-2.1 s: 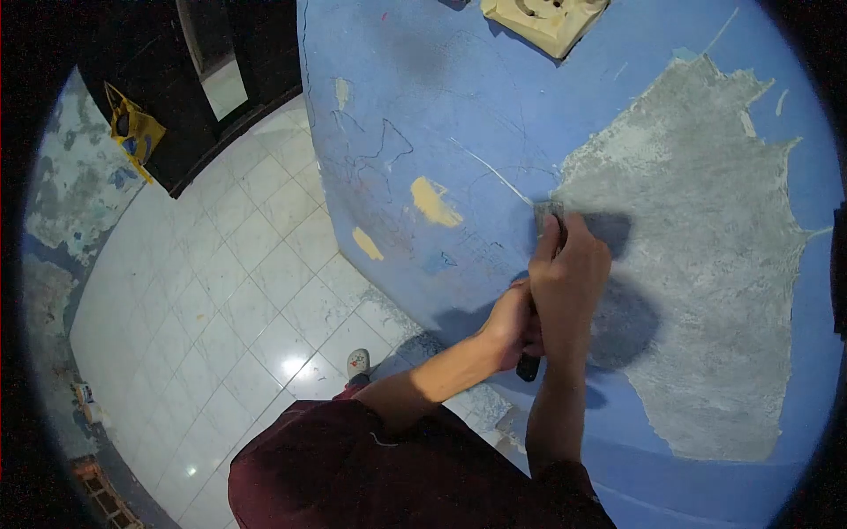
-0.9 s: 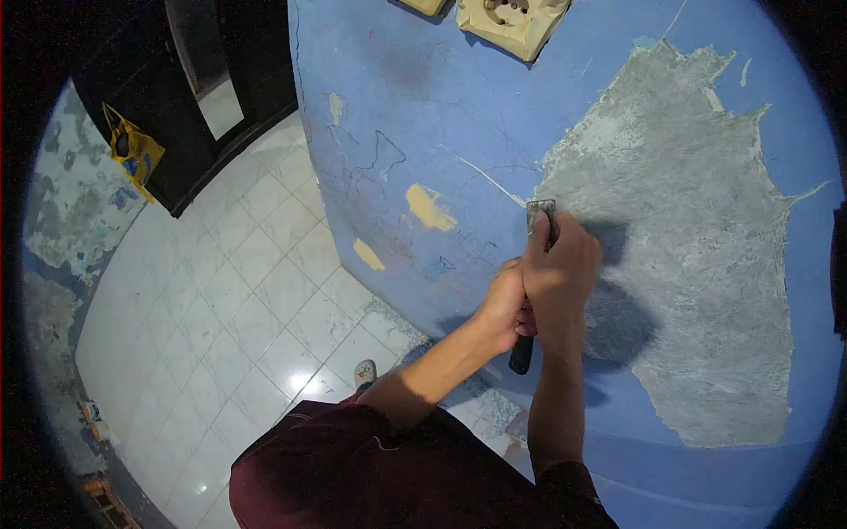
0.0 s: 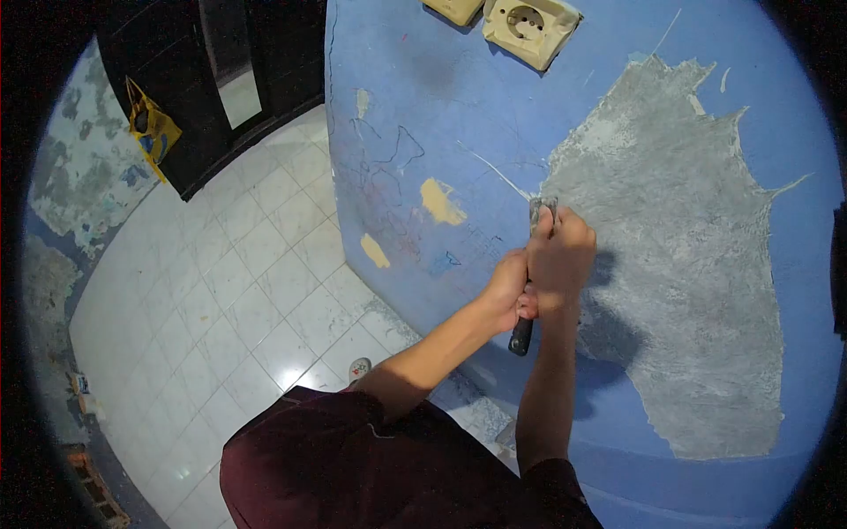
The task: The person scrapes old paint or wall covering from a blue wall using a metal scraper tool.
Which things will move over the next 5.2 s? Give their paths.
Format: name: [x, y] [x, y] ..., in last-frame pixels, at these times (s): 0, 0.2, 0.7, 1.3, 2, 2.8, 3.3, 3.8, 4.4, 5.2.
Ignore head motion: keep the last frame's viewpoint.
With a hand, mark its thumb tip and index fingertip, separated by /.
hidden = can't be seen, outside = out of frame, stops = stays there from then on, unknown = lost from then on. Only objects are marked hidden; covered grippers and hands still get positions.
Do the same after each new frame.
metal scraper with black handle: [532, 276] [533, 274] [531, 269] [538, 279] [546, 278] [554, 325] [494, 406] [491, 385] [667, 240] [688, 244]
left hand: [537, 248]/[545, 268] [536, 247]/[549, 266] [535, 239]/[545, 259] [542, 251]/[544, 270] [551, 248]/[564, 265] [554, 294]/[564, 319] [325, 399]/[321, 394] [361, 375]/[353, 368] [688, 222]/[688, 234] [721, 221]/[709, 253]
right hand: [545, 210]/[550, 226] [546, 210]/[551, 228] [543, 205]/[548, 219] [551, 211]/[558, 231] [550, 203]/[560, 206] [564, 261]/[571, 276] [516, 375]/[503, 378] [512, 354]/[504, 352] [720, 205]/[697, 218] [743, 190]/[724, 208]

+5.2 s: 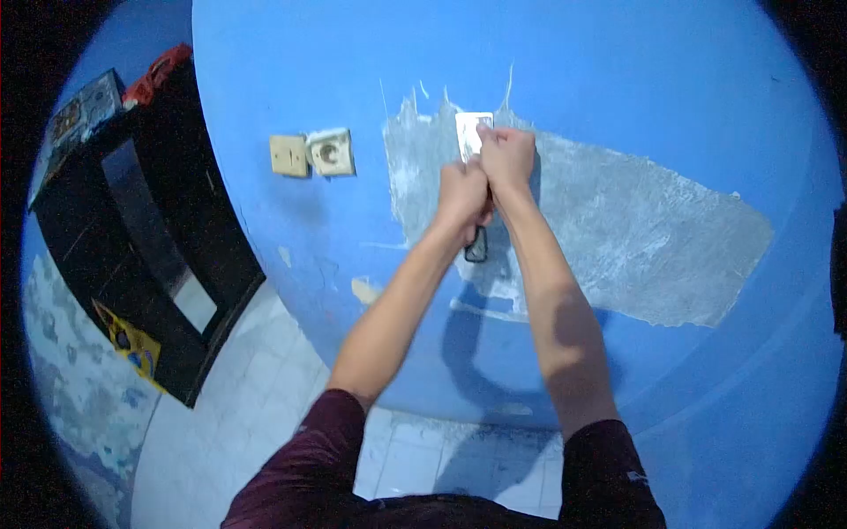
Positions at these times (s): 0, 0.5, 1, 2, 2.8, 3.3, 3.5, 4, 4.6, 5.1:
metal scraper with black handle: [475, 186] [467, 186] [526, 130] [519, 180] [482, 191] [490, 191] [484, 188] [470, 191] [480, 189] [501, 189]
left hand: [477, 156]/[487, 177] [466, 150]/[476, 177] [526, 90]/[539, 109] [519, 141]/[529, 163] [486, 158]/[496, 181] [493, 158]/[502, 174] [495, 160]/[502, 174] [478, 160]/[484, 176] [485, 154]/[491, 171] [496, 158]/[502, 176]
right hand: [481, 126]/[483, 147] [478, 123]/[478, 140] [526, 62]/[529, 78] [518, 117]/[525, 129] [488, 131]/[485, 143] [488, 124]/[494, 147] [486, 119]/[491, 142] [478, 126]/[485, 149] [481, 124]/[487, 142] [485, 126]/[494, 145]

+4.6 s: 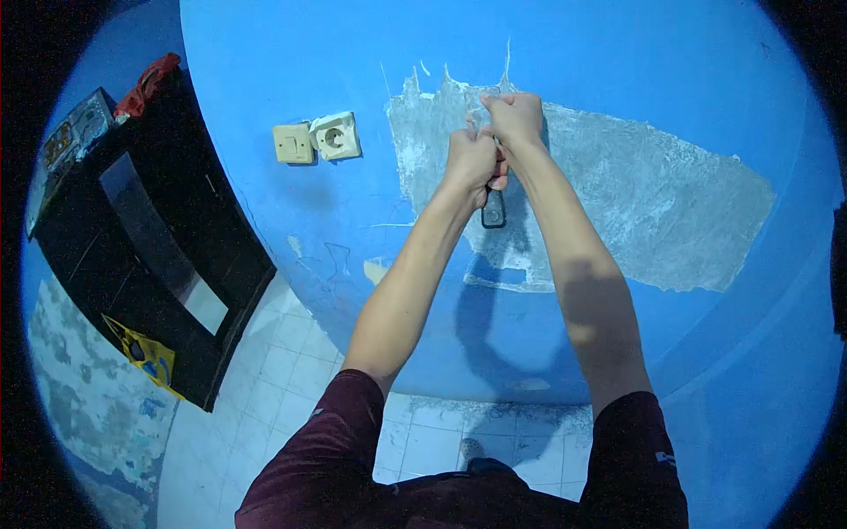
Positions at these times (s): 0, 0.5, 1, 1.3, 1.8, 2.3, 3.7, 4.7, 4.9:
metal scraper with black handle: [487, 160] [508, 158] [534, 142] [538, 139] [510, 158] [487, 164] [482, 156] [468, 151] [458, 155]
left hand: [490, 125]/[497, 141] [501, 129]/[509, 145] [514, 113]/[535, 122] [510, 111]/[533, 118] [501, 126]/[516, 138] [493, 159]/[494, 153] [483, 168]/[477, 149] [468, 164]/[463, 146] [460, 167]/[457, 149]
right hand: [483, 97]/[490, 114] [488, 99]/[497, 117] [599, 118]/[597, 131] [596, 131]/[594, 139] [555, 129]/[554, 101] [499, 128]/[491, 105] [487, 129]/[491, 116] [476, 120]/[474, 99] [472, 123]/[471, 103]

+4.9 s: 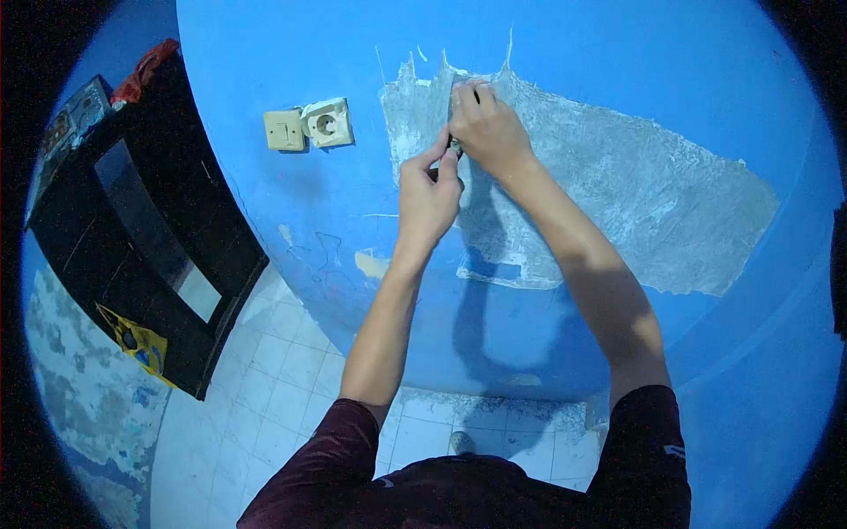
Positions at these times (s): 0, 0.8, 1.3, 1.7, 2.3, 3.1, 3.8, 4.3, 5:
metal scraper with black handle: [454, 144] [436, 135] [428, 133] [420, 128] [409, 126] [411, 124] [452, 144] [478, 149] [428, 390]
left hand: [454, 158]/[452, 139] [435, 143]/[436, 123] [426, 139]/[428, 118] [412, 134]/[418, 117] [406, 130]/[412, 114] [409, 129]/[414, 114] [453, 156]/[451, 134] [479, 162]/[468, 131] [433, 388]/[430, 387]
right hand: [470, 112]/[469, 91] [450, 112]/[457, 100] [450, 106]/[453, 92] [438, 106]/[447, 101] [436, 105]/[444, 99] [441, 102]/[447, 93] [468, 115]/[470, 91] [492, 118]/[483, 90] [533, 415]/[534, 410]

